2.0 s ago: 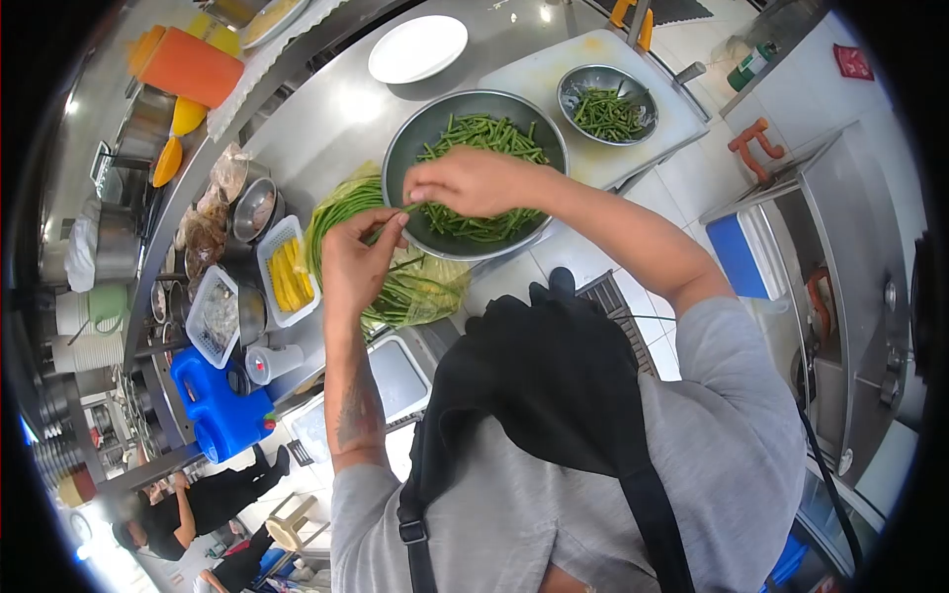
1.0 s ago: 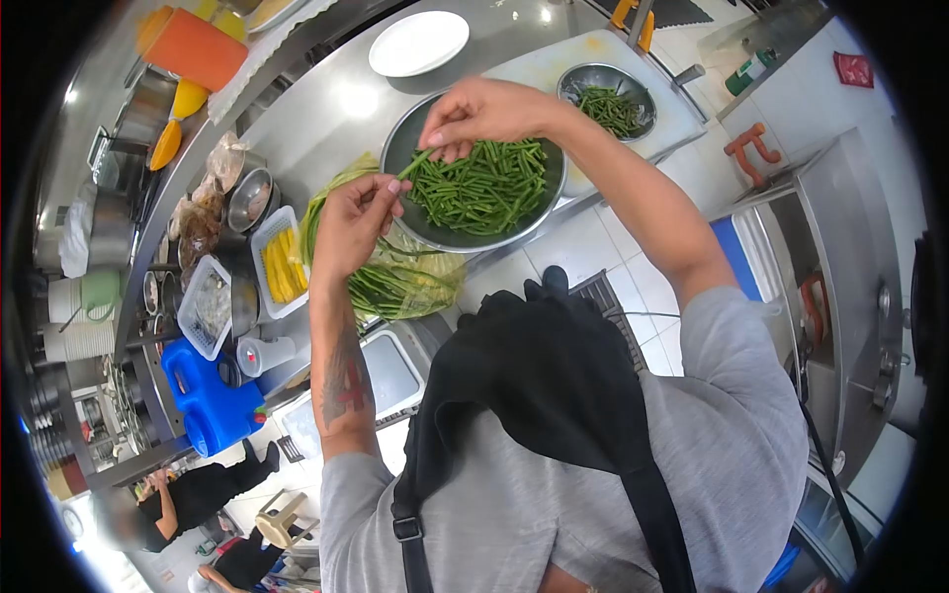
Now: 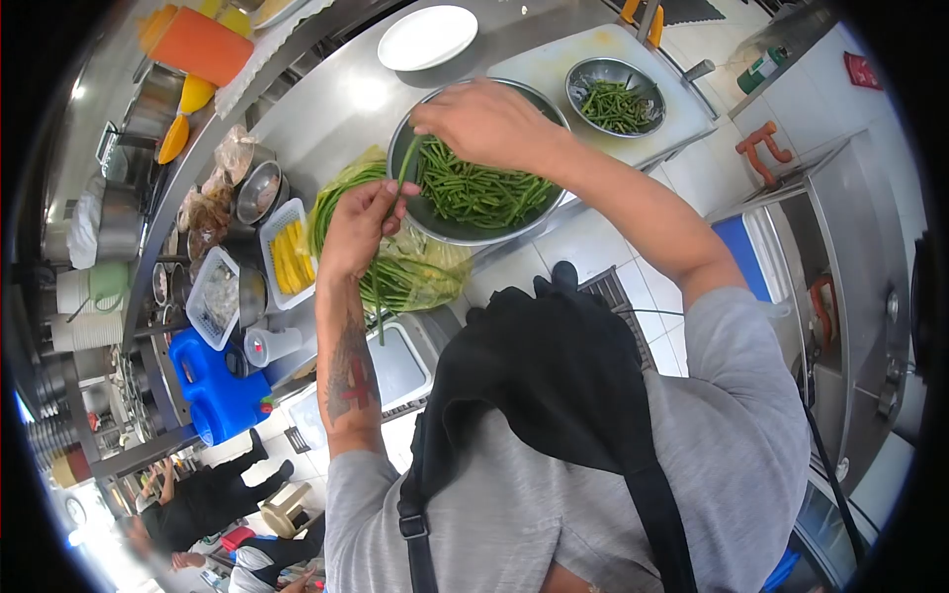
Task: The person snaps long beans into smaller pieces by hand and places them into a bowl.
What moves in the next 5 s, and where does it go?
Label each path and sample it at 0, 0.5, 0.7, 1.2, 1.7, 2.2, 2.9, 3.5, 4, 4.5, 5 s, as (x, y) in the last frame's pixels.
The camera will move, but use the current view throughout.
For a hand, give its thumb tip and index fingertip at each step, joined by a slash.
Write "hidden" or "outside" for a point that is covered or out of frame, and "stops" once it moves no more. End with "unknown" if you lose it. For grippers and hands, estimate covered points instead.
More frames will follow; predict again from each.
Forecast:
long green bean: (402, 175) (382, 247) (393, 246) (396, 230) (421, 172) (418, 187) (427, 190) hidden hidden hidden hidden
long green bean: hidden hidden hidden hidden hidden hidden hidden hidden (274, 160) (224, 173) (396, 175)
left hand: (397, 182)/(416, 191) (404, 190)/(418, 198) (407, 174)/(428, 182) (415, 178)/(431, 183) (414, 185)/(429, 192) (408, 188)/(428, 192) (436, 184)/(427, 185) (343, 243)/(322, 242) (270, 191)/(272, 188) (227, 229)/(226, 212) (375, 186)/(372, 183)
right hand: (427, 129)/(426, 121) (440, 141)/(445, 152) (432, 142)/(425, 126) (442, 164)/(435, 148) (443, 174)/(434, 157) (436, 167)/(425, 152) (452, 169)/(457, 164) (531, 168)/(528, 154) (453, 181)/(442, 156) (359, 173)/(350, 166) (487, 72)/(477, 49)

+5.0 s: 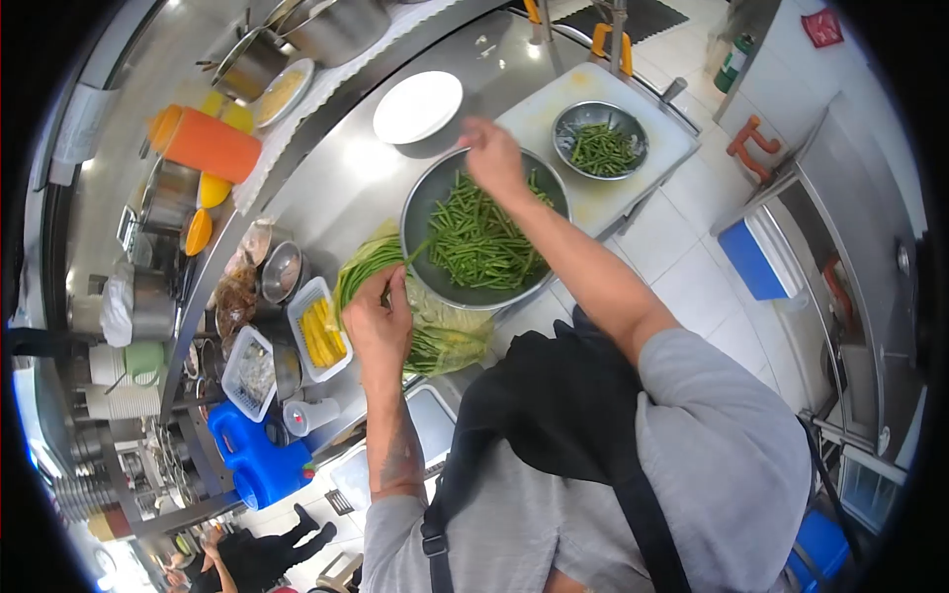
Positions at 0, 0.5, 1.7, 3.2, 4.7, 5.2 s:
long green bean: (411, 258) (424, 235) (413, 242) (421, 246) (429, 257) (423, 278)
left hand: (394, 270)/(390, 267) (406, 241)/(413, 247) (401, 240)/(425, 242) (422, 257)/(434, 261) (420, 270)/(438, 274) (423, 270)/(440, 272)
right hand: (477, 144)/(464, 123) (466, 220)/(463, 229) (426, 238)/(432, 226) (446, 245)/(443, 235) (446, 253)/(439, 242) (440, 260)/(434, 248)

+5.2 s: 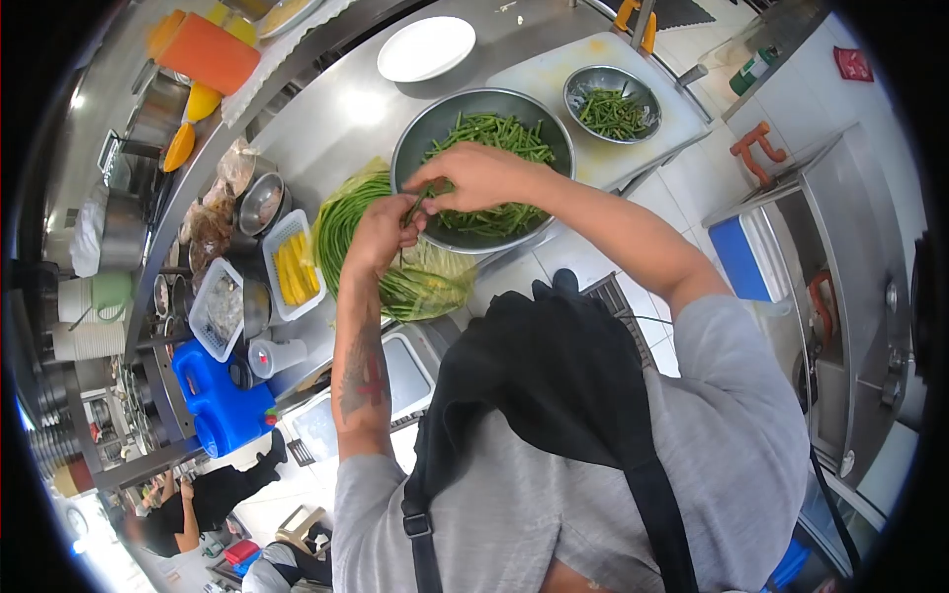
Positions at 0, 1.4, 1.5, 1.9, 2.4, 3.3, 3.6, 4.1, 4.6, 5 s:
long green bean: hidden hidden hidden hidden hidden (341, 193) (252, 226) (339, 284) (409, 240) (454, 224)
left hand: (413, 203)/(430, 207) (370, 226)/(356, 224) (360, 233)/(345, 232) (358, 279)/(347, 277) (340, 346)/(336, 346) (332, 206)/(321, 195) (261, 238)/(256, 227) (320, 318)/(318, 309) (398, 265)/(397, 252) (440, 234)/(439, 223)
right hand: (433, 192)/(428, 180) (626, 225)/(622, 215) (614, 209)/(611, 198) (530, 70)/(531, 65) (530, 68)/(525, 55) (512, 208)/(509, 189) (406, 275)/(391, 249) (371, 236)/(368, 228) (441, 214)/(441, 208) (583, 86)/(589, 85)

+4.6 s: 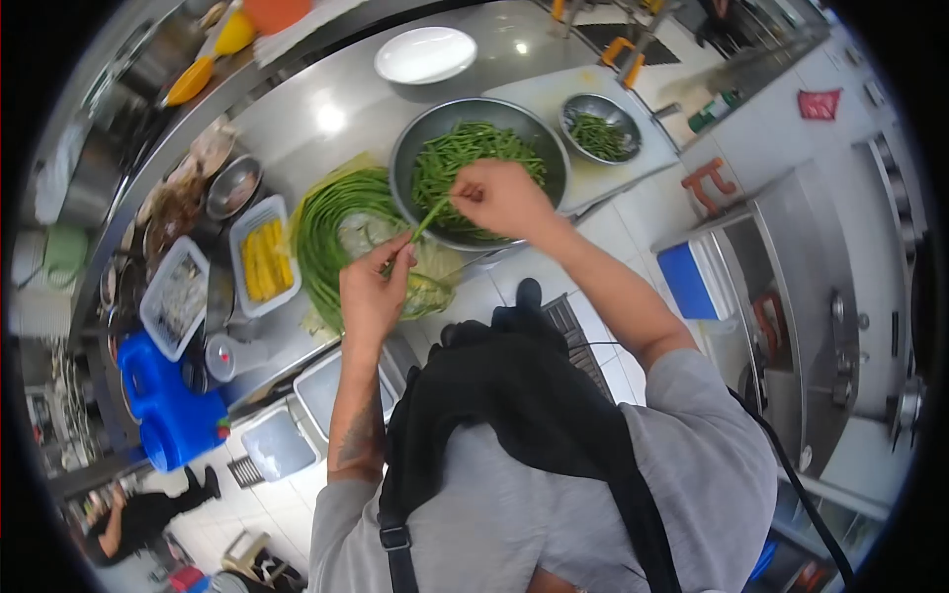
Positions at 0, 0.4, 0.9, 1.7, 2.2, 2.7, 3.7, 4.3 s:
long green bean: (423, 225) (475, 212) (440, 216) (418, 213) (429, 212) (421, 200) (429, 226) (439, 214)
left hand: (409, 250)/(406, 238) (462, 220)/(458, 211) (442, 216)/(439, 212) (417, 207)/(424, 209) (419, 218)/(424, 223) (420, 192)/(424, 193) (434, 226)/(425, 223) (436, 223)/(438, 226)
right hand: (459, 203)/(459, 197) (594, 107)/(596, 107) (454, 216)/(454, 213) (452, 186)/(451, 175) (452, 211)/(447, 199) (469, 149)/(469, 143) (473, 195)/(474, 187) (461, 219)/(457, 209)

